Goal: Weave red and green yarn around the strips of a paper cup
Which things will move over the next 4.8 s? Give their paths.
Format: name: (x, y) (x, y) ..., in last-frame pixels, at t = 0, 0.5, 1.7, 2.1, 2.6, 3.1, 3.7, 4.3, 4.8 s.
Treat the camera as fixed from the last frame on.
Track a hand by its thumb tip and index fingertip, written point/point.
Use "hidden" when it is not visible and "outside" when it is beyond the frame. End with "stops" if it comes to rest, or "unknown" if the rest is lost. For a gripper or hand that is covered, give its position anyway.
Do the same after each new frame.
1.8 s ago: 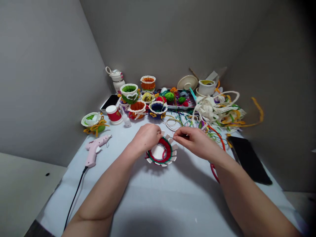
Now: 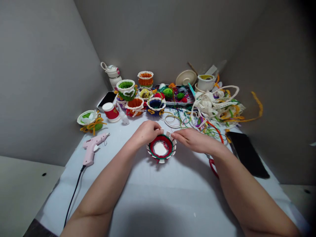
slit paper cup woven with red and green yarn: (161, 146) (163, 146) (164, 147) (164, 148) (165, 151) (166, 153) (164, 150) (164, 149) (166, 154)
green yarn strand: (172, 135) (174, 134) (177, 137) (177, 140) (175, 137) (173, 136) (175, 138) (179, 141) (174, 138)
left hand: (163, 131)/(161, 135) (162, 131)/(160, 134) (162, 131)/(161, 135) (163, 132)/(162, 135) (158, 139)/(159, 141) (168, 141)/(168, 143) (163, 136)/(162, 140) (162, 136)/(162, 139) (166, 142)/(169, 140)
right hand: (170, 135)/(176, 144) (176, 135)/(176, 139) (181, 137)/(181, 142) (181, 140)/(180, 144) (179, 145)/(178, 148) (176, 143)/(175, 146) (178, 139)/(177, 143) (183, 142)/(182, 147) (178, 148)/(178, 150)

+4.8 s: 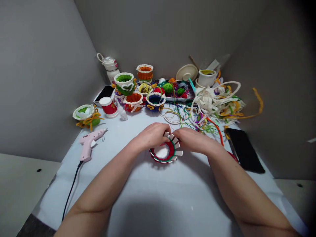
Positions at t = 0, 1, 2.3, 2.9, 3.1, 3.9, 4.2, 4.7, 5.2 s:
slit paper cup woven with red and green yarn: (165, 149) (162, 147) (164, 150) (162, 145) (162, 146) (162, 144) (160, 144) (160, 147) (160, 147)
green yarn strand: (173, 134) (171, 137) (175, 136) (174, 137) (171, 137) (178, 142) (179, 141) (174, 139) (175, 138)
left hand: (166, 138)/(169, 136) (164, 132)/(162, 137) (166, 138)/(166, 140) (161, 132)/(161, 136) (161, 132)/(160, 136) (160, 132)/(161, 136) (159, 132)/(159, 135) (157, 137)/(161, 133) (162, 135)/(165, 136)
right hand: (177, 144)/(178, 146) (175, 137)/(174, 141) (180, 143)/(179, 147) (177, 137)/(176, 141) (175, 138)/(174, 142) (183, 143)/(183, 149) (183, 142)/(183, 147) (178, 145)/(179, 150) (179, 141)/(180, 146)

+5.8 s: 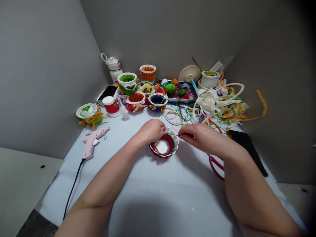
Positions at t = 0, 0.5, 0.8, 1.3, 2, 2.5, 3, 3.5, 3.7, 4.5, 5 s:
slit paper cup woven with red and green yarn: (164, 144) (164, 145) (165, 144) (165, 150) (165, 144) (165, 145) (166, 147) (167, 150) (165, 147) stops
left hand: (164, 131)/(163, 134) (163, 131)/(163, 133) (162, 132)/(162, 134) (170, 139)/(172, 138) (166, 131)/(163, 135) (165, 132)/(162, 135) (162, 134)/(162, 136) (169, 138)/(169, 140) (167, 134)/(165, 137) (167, 132)/(164, 136) (166, 135)/(169, 136)
right hand: (182, 136)/(180, 140) (184, 139)/(183, 144) (185, 142)/(185, 147) (179, 144)/(180, 148) (182, 134)/(181, 138) (183, 137)/(181, 141) (181, 143)/(182, 147) (180, 141)/(181, 144) (183, 139)/(182, 143) (184, 139)/(183, 143) (183, 146)/(184, 150)

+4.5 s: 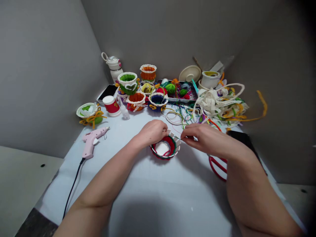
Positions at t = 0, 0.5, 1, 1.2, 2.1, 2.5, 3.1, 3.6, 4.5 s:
slit paper cup woven with red and green yarn: (165, 145) (166, 147) (167, 152) (166, 147) (166, 147) (166, 146) (168, 151) (166, 147) (165, 146)
left hand: (166, 132)/(164, 136) (165, 135)/(168, 136) (171, 140)/(172, 142) (170, 135)/(168, 138) (169, 132)/(166, 137) (167, 133)/(165, 136) (172, 140)/(174, 141) (170, 134)/(167, 138) (167, 134)/(165, 137)
right hand: (184, 139)/(183, 143) (182, 146)/(183, 150) (182, 142)/(182, 146) (183, 139)/(182, 144) (181, 141)/(181, 146) (186, 144)/(187, 150) (182, 143)/(182, 146) (184, 139)/(183, 143) (186, 143)/(187, 148)

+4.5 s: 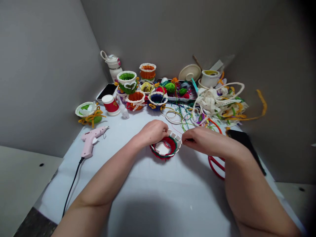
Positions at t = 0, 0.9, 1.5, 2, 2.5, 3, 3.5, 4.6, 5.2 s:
slit paper cup woven with red and green yarn: (165, 145) (166, 147) (165, 147) (165, 146) (166, 151) (165, 147) (164, 147) (164, 145) (163, 144)
green yarn strand: (182, 141) (180, 138) (176, 140) (180, 138) (177, 136) (181, 138) (181, 141) (179, 138) (174, 135)
left hand: (166, 134)/(165, 137) (170, 135)/(168, 138) (169, 133)/(166, 137) (166, 133)/(165, 136) (171, 141)/(173, 141) (169, 134)/(166, 137) (167, 133)/(164, 137) (167, 132)/(166, 135) (165, 131)/(164, 135)
right hand: (186, 142)/(186, 147) (184, 140)/(184, 145) (180, 140)/(180, 146) (184, 144)/(184, 150) (182, 142)/(181, 147) (184, 138)/(183, 142) (184, 141)/(185, 146) (182, 138)/(181, 143) (177, 136)/(176, 140)

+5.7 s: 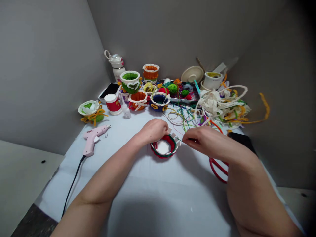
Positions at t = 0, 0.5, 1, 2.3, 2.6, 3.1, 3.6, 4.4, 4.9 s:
slit paper cup woven with red and green yarn: (165, 144) (166, 146) (165, 146) (169, 148) (170, 151) (168, 146) stops
green yarn strand: (182, 140) (179, 137) (178, 135) (179, 134) (178, 134) (182, 135) (180, 138) (177, 132) (179, 135)
left hand: (166, 132)/(165, 135) (170, 137)/(173, 136) (165, 133)/(166, 135) (170, 137)/(173, 138) (175, 140)/(175, 141) (171, 134)/(171, 138) (172, 133)/(170, 137) (171, 139)/(173, 136) (171, 136)/(171, 137)
right hand: (187, 141)/(185, 146) (182, 144)/(183, 149) (182, 142)/(183, 146) (182, 140)/(183, 144) (181, 140)/(181, 144) (184, 136)/(184, 140) (184, 138)/(182, 144) (179, 139)/(178, 142) (183, 137)/(183, 142)

